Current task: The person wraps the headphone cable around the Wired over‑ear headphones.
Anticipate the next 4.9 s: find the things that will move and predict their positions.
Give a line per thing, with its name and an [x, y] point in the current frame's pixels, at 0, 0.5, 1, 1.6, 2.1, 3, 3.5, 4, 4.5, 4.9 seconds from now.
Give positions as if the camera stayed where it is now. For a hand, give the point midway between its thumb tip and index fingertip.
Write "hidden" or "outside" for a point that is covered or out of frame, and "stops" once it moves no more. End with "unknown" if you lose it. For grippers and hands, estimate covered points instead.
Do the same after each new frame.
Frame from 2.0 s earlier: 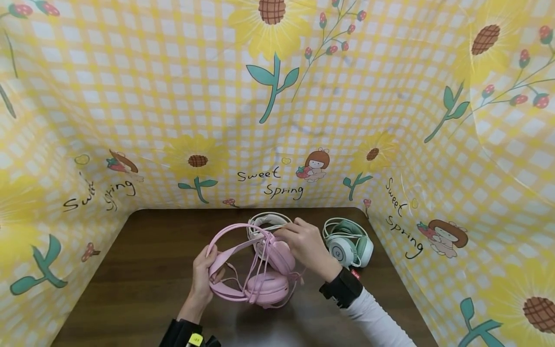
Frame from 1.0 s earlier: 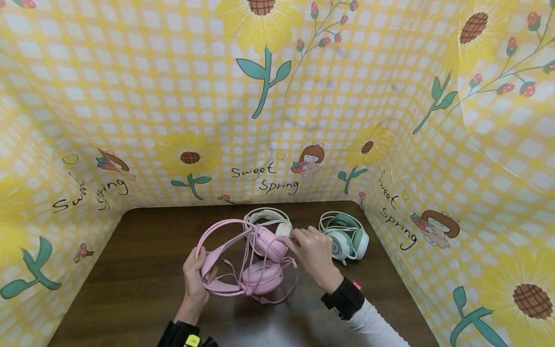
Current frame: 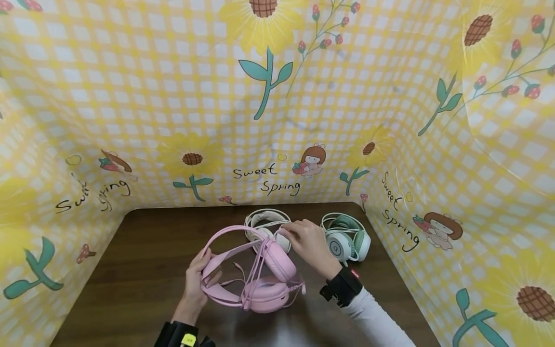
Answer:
pink wired over-ear headphones: [253, 270] [255, 277] [244, 270] [224, 263] [222, 261] [224, 250] [222, 245] [220, 236] [222, 218] [218, 203]
left hand: [204, 255] [207, 257] [191, 253] [170, 253] [170, 253] [172, 247] [173, 246] [174, 242] [175, 230] [166, 217]
right hand: [273, 230] [268, 234] [274, 233] [291, 229] [297, 226] [295, 237] [292, 239] [281, 248] [262, 258] [250, 257]

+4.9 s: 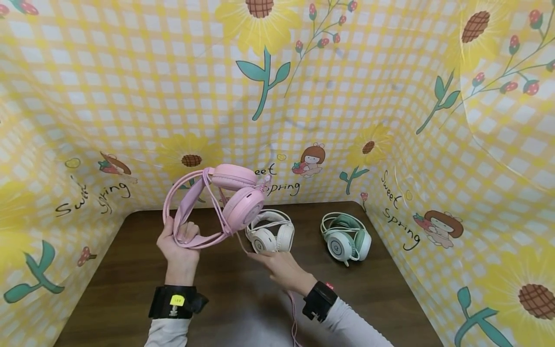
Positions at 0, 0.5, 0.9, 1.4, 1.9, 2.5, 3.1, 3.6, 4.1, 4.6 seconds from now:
pink wired over-ear headphones: [217, 204] [204, 203] [209, 214] [201, 228] [200, 242] [223, 254] [241, 270] [247, 285] [250, 292] [247, 291]
left hand: [165, 219] [154, 219] [159, 227] [152, 239] [155, 251] [173, 257] [196, 260] [201, 267] stops
right hand: [250, 258] [245, 256] [250, 250] [271, 248] [273, 243] [273, 235] [259, 242] [267, 234] [269, 239] [260, 245]

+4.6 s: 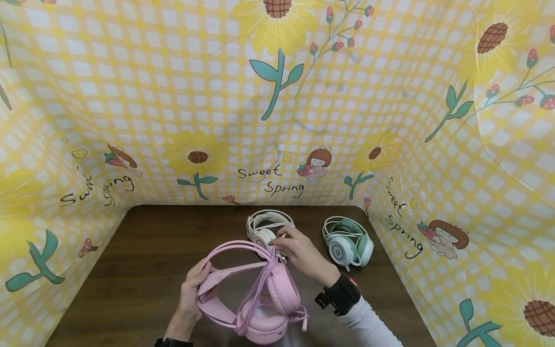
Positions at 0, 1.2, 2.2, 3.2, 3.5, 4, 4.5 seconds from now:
pink wired over-ear headphones: [251, 292] [260, 268] [269, 254] [262, 265] [259, 268] [252, 277] [243, 283]
left hand: [205, 268] [217, 253] [258, 284] [240, 285] [237, 283] [230, 285] [229, 292]
right hand: [265, 246] [267, 245] [283, 231] [276, 243] [272, 247] [263, 256] [248, 259]

